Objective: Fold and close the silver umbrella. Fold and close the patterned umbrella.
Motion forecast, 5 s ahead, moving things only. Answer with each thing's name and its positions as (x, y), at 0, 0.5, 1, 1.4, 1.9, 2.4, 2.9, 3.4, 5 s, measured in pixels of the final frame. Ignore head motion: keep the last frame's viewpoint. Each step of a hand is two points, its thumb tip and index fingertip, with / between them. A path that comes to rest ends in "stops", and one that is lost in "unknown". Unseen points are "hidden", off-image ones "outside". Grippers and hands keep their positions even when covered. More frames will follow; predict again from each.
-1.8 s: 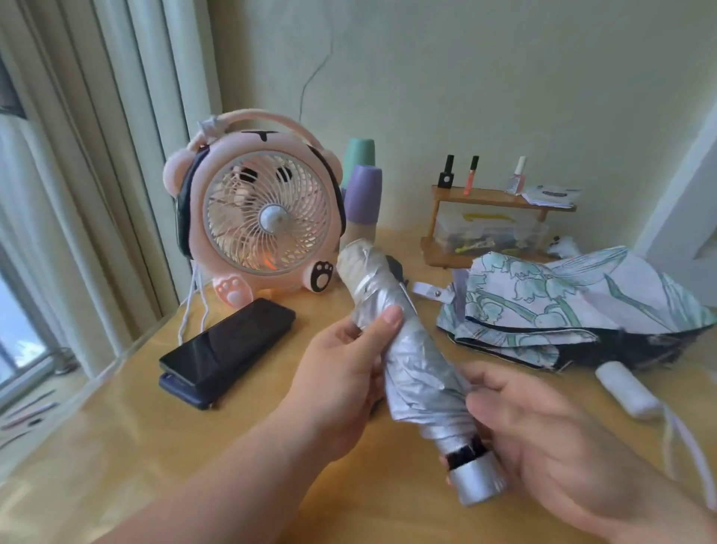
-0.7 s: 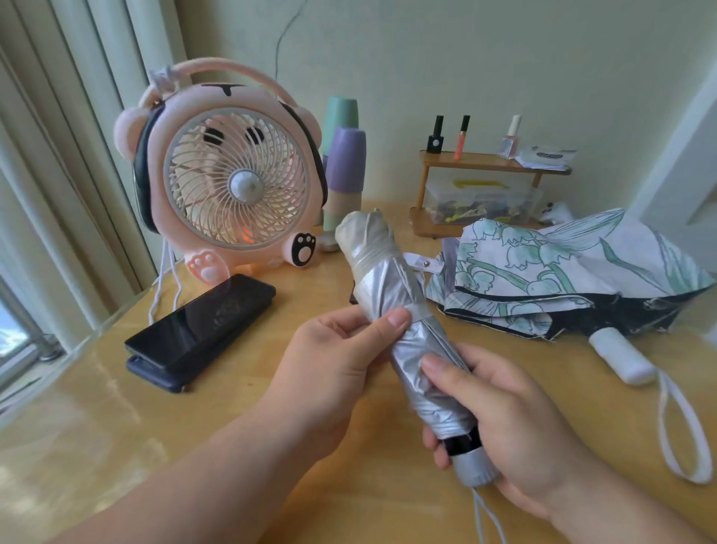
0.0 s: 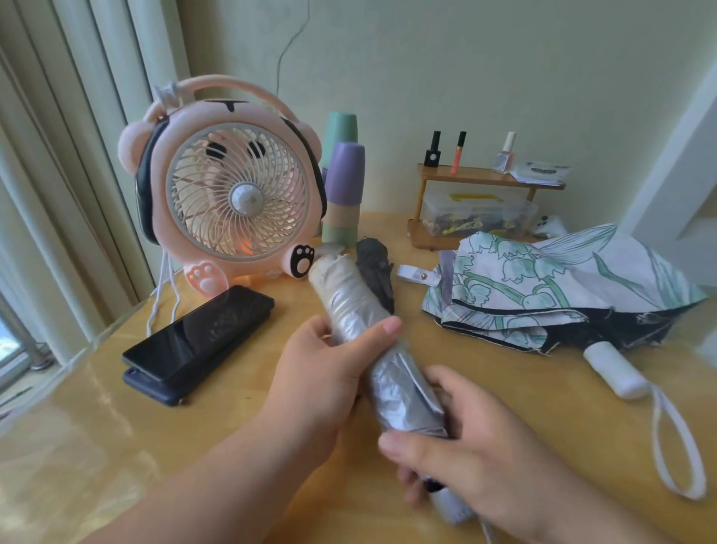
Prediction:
silver folding umbrella: (390, 376) (425, 270) (405, 286) stops
green floral patterned umbrella: (555, 289) (555, 289) (555, 289) (550, 284) (577, 278) (653, 238) outside (712, 279) (484, 297)
black folding umbrella: (378, 280) (365, 293) (360, 278) (390, 281) stops
left hand: (405, 321)/(378, 332) (379, 367)/(365, 322) (366, 328)/(355, 317) (374, 330)/(364, 337) (384, 339)/(376, 352) (525, 332)/(486, 377) (606, 130)/(594, 154) (521, 335)/(508, 400) (474, 334)/(481, 361)
right hand: (379, 443)/(388, 406) (406, 292)/(413, 287) (413, 307)/(424, 303) (576, 342)/(617, 333) (593, 308)/(610, 337) (578, 285)/(565, 316) outside (558, 327)/(580, 346) (451, 404)/(470, 410)

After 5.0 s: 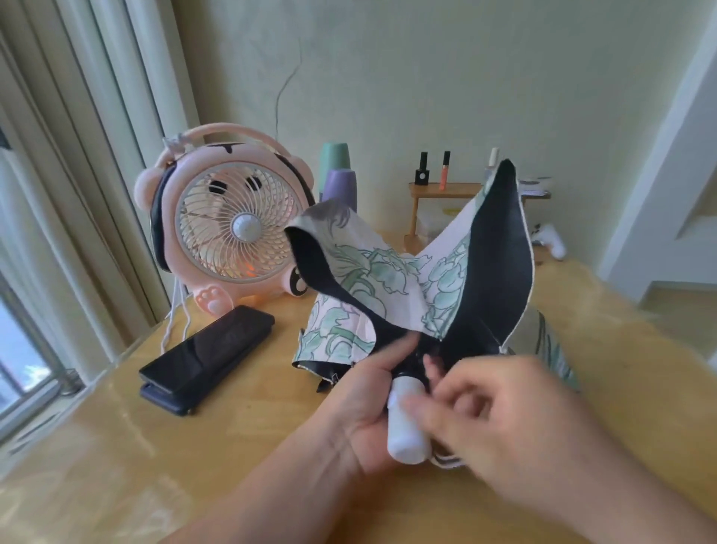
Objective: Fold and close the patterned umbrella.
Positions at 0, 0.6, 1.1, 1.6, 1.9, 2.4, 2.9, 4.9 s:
green floral patterned umbrella: (420, 303) hidden hidden (415, 207) (469, 217) (582, 68) (521, 399) outside
right hand: (405, 398)/(435, 407) (486, 314)/(473, 332) unknown

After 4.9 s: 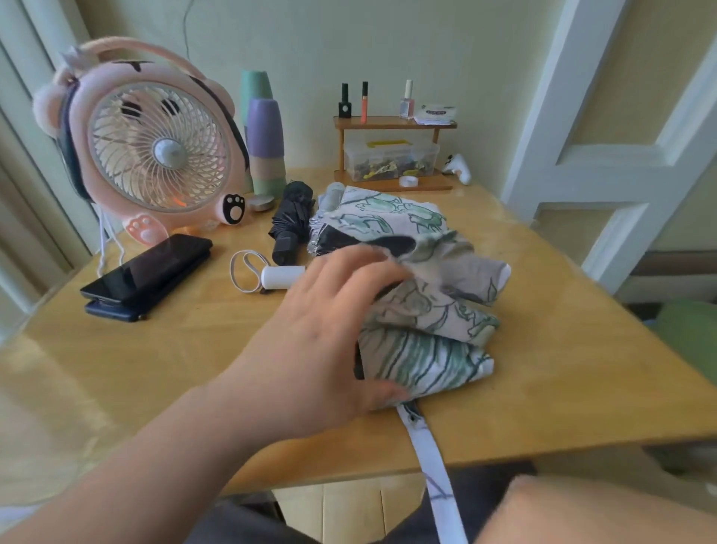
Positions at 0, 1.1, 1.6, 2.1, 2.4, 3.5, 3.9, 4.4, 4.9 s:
green floral patterned umbrella: (409, 286) (392, 259) (395, 284) (419, 295) (437, 266) (432, 248) stops
left hand: (404, 397)/(403, 276) (333, 257)/(356, 217) (362, 328)/(377, 225) (332, 269)/(362, 239) (364, 229)/(395, 210) (388, 284)/(377, 252) (390, 290)/(398, 261) (393, 284)/(405, 251) (401, 279)/(407, 257)

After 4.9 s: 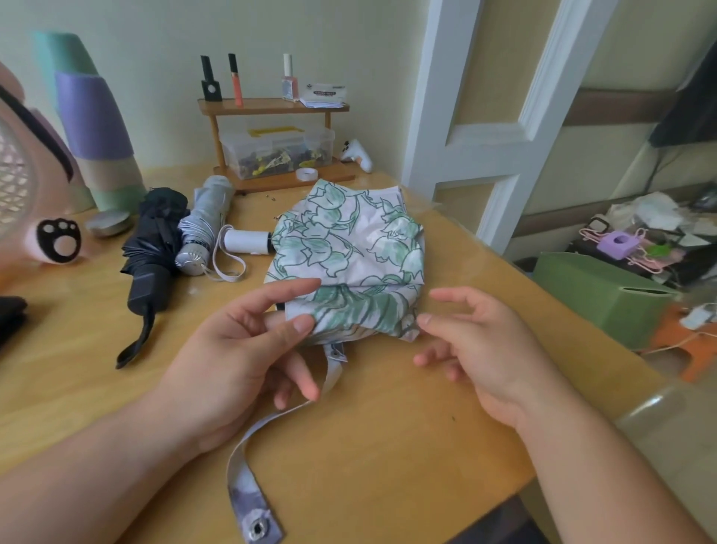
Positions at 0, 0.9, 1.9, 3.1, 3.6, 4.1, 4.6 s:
left hand: (326, 324)/(327, 285) (306, 325)/(320, 293) (306, 364)/(302, 367) (400, 333)/(414, 313) (424, 399)/(446, 341) (384, 338)/(373, 344) (387, 349)/(376, 352)
right hand: (417, 315)/(428, 290) (407, 320)/(420, 293) (423, 332)/(418, 334) (418, 344)/(422, 330) (443, 360)/(442, 357) (412, 348)/(425, 321) (415, 340)/(431, 346)

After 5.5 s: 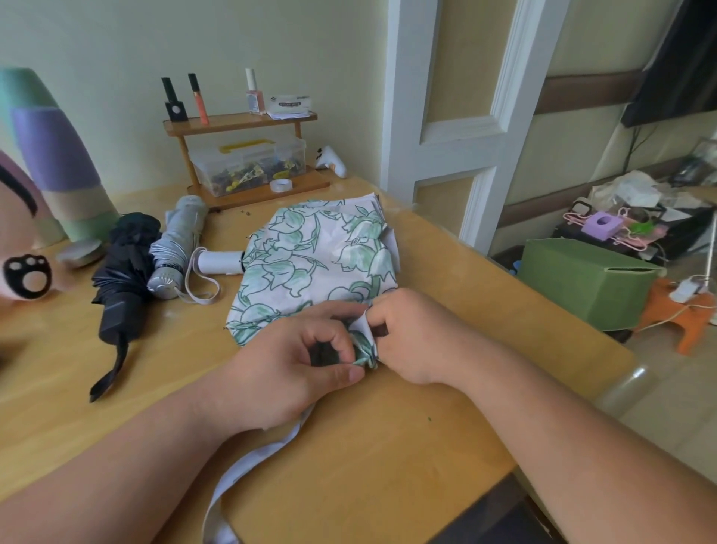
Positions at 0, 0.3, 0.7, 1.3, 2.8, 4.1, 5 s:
green floral patterned umbrella: (317, 275) (320, 276) (315, 276) (321, 279) (317, 296) (308, 303) (306, 309)
left hand: (364, 373)/(353, 375) (364, 371)/(354, 373) (362, 365)/(347, 368) (345, 340)/(328, 345) (345, 361)/(372, 335) (373, 420)/(398, 359) (365, 400)/(387, 343)
right hand: (370, 339)/(361, 352) (370, 339)/(371, 343) (353, 341)/(347, 362) (376, 320)/(386, 327) (400, 325)/(399, 332) (417, 402)/(390, 335) (391, 413)/(377, 358)

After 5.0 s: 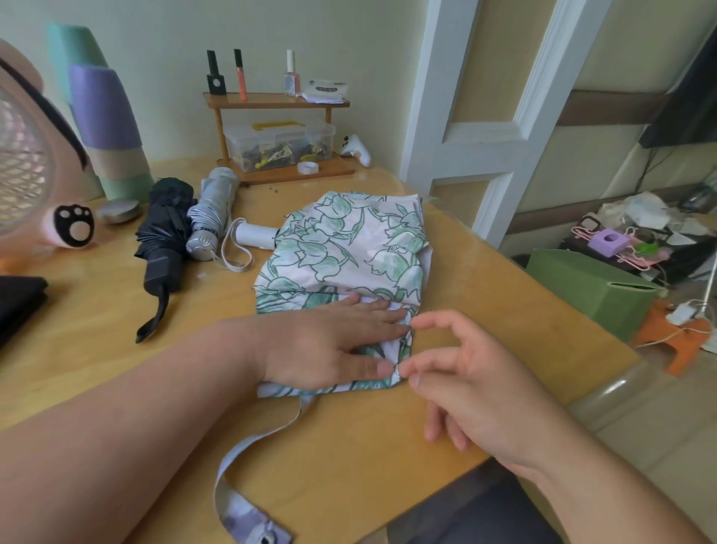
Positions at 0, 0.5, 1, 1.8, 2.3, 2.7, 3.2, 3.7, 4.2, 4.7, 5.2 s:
left hand: (389, 365)/(410, 319) (385, 394)/(418, 319) (388, 399)/(411, 317) (386, 382)/(410, 319) (385, 381)/(401, 315) (360, 445)/(392, 378) (271, 429)/(307, 371) (275, 407)/(263, 414) (300, 403)/(334, 361) (298, 367)/(300, 361) (283, 390)/(279, 390)
right hand: (415, 378)/(407, 327) (410, 344)/(406, 314) (401, 367)/(402, 326) (416, 376)/(414, 351) (410, 364)/(413, 345) (376, 336)/(363, 305) (376, 395)/(362, 330) (337, 339)/(315, 299) (354, 422)/(337, 348) (390, 364)/(378, 362) (419, 381)/(389, 373)

